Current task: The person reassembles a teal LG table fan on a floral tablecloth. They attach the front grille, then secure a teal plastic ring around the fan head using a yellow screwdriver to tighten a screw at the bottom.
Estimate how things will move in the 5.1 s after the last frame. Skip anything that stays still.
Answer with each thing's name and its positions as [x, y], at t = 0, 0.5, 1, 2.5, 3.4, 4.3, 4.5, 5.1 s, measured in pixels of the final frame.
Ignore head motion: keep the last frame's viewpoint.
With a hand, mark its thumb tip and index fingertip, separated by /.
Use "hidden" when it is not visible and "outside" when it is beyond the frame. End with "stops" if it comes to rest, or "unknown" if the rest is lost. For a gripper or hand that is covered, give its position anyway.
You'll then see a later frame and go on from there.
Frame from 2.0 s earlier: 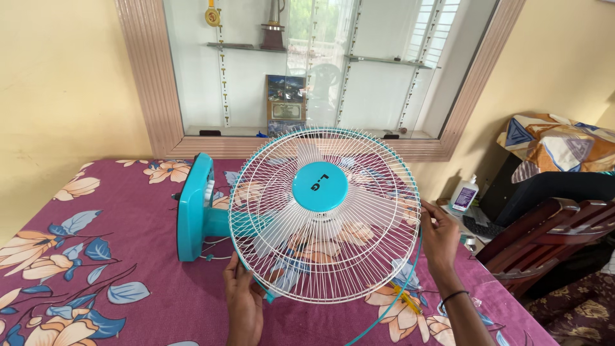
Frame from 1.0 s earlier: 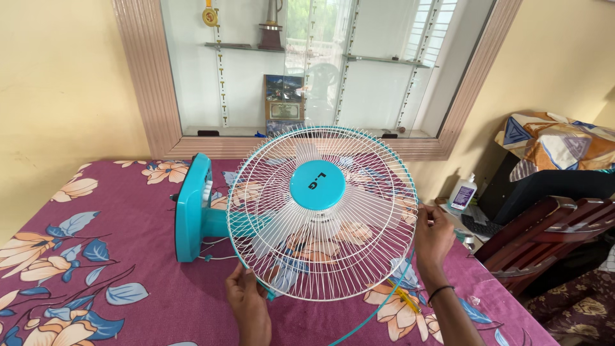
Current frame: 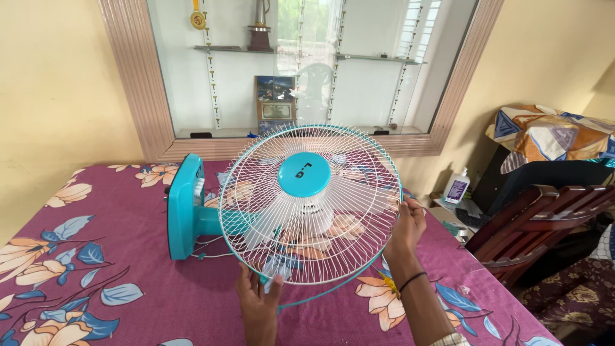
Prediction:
teal plastic ring: [371, 264] [362, 266] [362, 265] [357, 253] [361, 262] [365, 262] stops
left hand: [277, 274]/[245, 260] [286, 291]/[249, 267] [276, 284]/[262, 272] [308, 275]/[295, 275] [302, 284]/[288, 277] [281, 277]/[271, 271] stops
right hand: [403, 202]/[403, 197] [403, 197]/[402, 194] [403, 199]/[403, 194] [391, 221]/[398, 213] [402, 173]/[390, 161] [406, 159]/[400, 168] [399, 155]/[394, 169] [391, 115]/[368, 130]

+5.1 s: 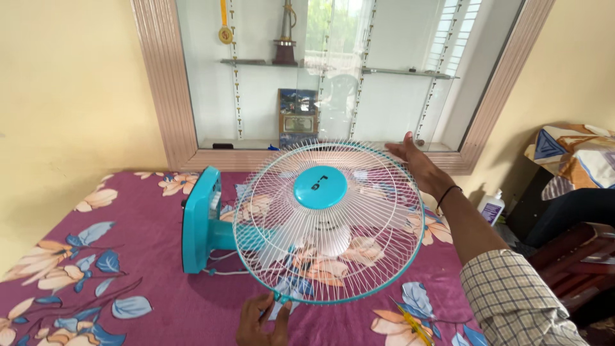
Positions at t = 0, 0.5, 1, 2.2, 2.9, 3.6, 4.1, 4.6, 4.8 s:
teal plastic ring: [375, 290] [377, 291] [374, 291] [360, 290] [354, 284] stops
yellow screwdriver: [414, 323] [414, 323] [414, 323] [414, 323] [398, 320] [368, 330] stops
left hand: [288, 295]/[276, 290] [284, 288]/[272, 283] [284, 291]/[273, 289] [314, 303]/[300, 301] [308, 296]/[296, 299] [312, 296]/[300, 294] stops
right hand: [409, 134]/[386, 148] [410, 139]/[386, 154] [423, 156]/[396, 162] [393, 332]/[386, 323] [399, 329]/[397, 316] [366, 323]/[366, 307] [401, 283]/[403, 271] [396, 296]/[397, 281] [398, 297]/[398, 285]

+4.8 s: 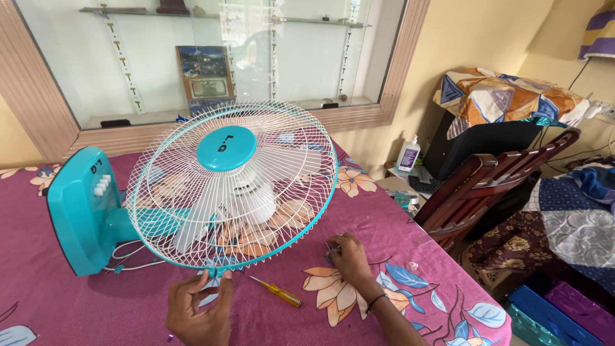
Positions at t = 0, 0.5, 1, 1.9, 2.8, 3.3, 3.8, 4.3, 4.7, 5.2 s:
left hand: [225, 277]/[211, 277] [226, 276]/[213, 277] [226, 275]/[215, 275] [225, 273]/[213, 269] [225, 275]/[217, 268] [221, 274]/[216, 267] [221, 274]/[214, 265] [220, 275]/[212, 266] [218, 274]/[187, 261] [205, 271]/[212, 267]
right hand: [329, 252]/[328, 240] [340, 244]/[333, 239] [317, 247]/[318, 253] [247, 267]/[246, 262] [241, 269]/[242, 268] [236, 271]/[237, 271] [235, 276]/[237, 273] [231, 277]/[231, 269] stops

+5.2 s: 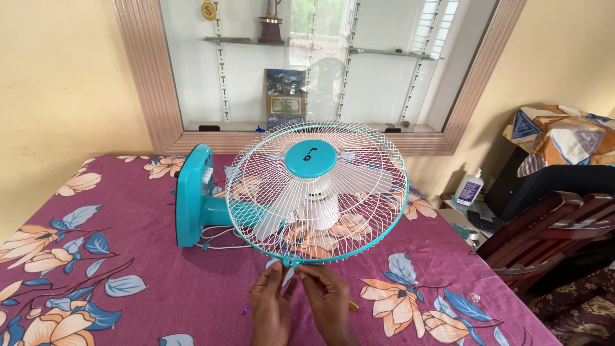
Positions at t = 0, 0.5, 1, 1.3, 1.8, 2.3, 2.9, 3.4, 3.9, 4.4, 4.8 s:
yellow screwdriver: [353, 305] [353, 305] [353, 305] [353, 305] [344, 298] [337, 292] [339, 276] [333, 274] [331, 274] [325, 273] [323, 277]
right hand: [302, 276]/[300, 267] [304, 277]/[300, 267] [307, 282]/[300, 270] [307, 285]/[299, 270] [321, 280]/[315, 274] [339, 307]/[342, 290] [350, 287]/[338, 270] [339, 282]/[338, 267] [337, 283]/[335, 268] [332, 282]/[330, 268] [328, 281]/[329, 275]

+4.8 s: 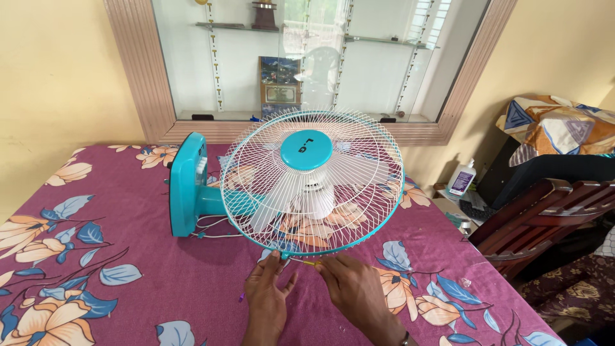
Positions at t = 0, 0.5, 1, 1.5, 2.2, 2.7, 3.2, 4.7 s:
yellow screwdriver: [315, 264] [305, 269] [309, 276] [319, 265] [307, 259] [304, 259] [305, 265] [302, 259]
right hand: [320, 268]/[321, 263] [315, 266]/[310, 285] [316, 272]/[321, 284] [328, 278]/[327, 262] [320, 274]/[315, 258] [325, 270]/[313, 257] [320, 264]/[324, 281] [318, 270]/[312, 257]

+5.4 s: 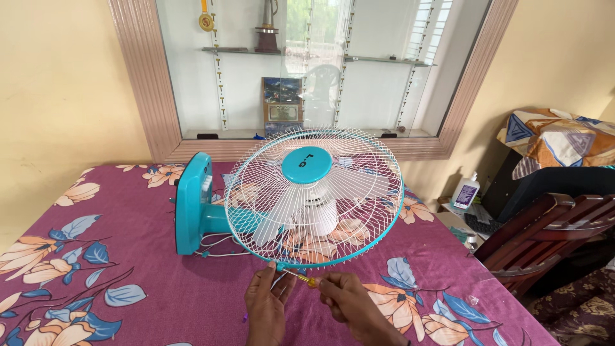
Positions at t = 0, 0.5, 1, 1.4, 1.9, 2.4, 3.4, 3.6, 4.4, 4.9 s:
yellow screwdriver: [307, 280] [310, 290] [320, 279] [318, 279] [317, 278] [316, 280] [307, 283] [308, 286] [320, 281] [317, 279]
right hand: [318, 282]/[316, 292] [326, 295]/[322, 298] [332, 291]/[332, 279] [330, 292]/[327, 278] [328, 290]/[325, 275] [322, 286]/[320, 276] [319, 280]/[323, 297] [321, 281]/[325, 297] [333, 293]/[332, 281] [327, 291]/[326, 278]

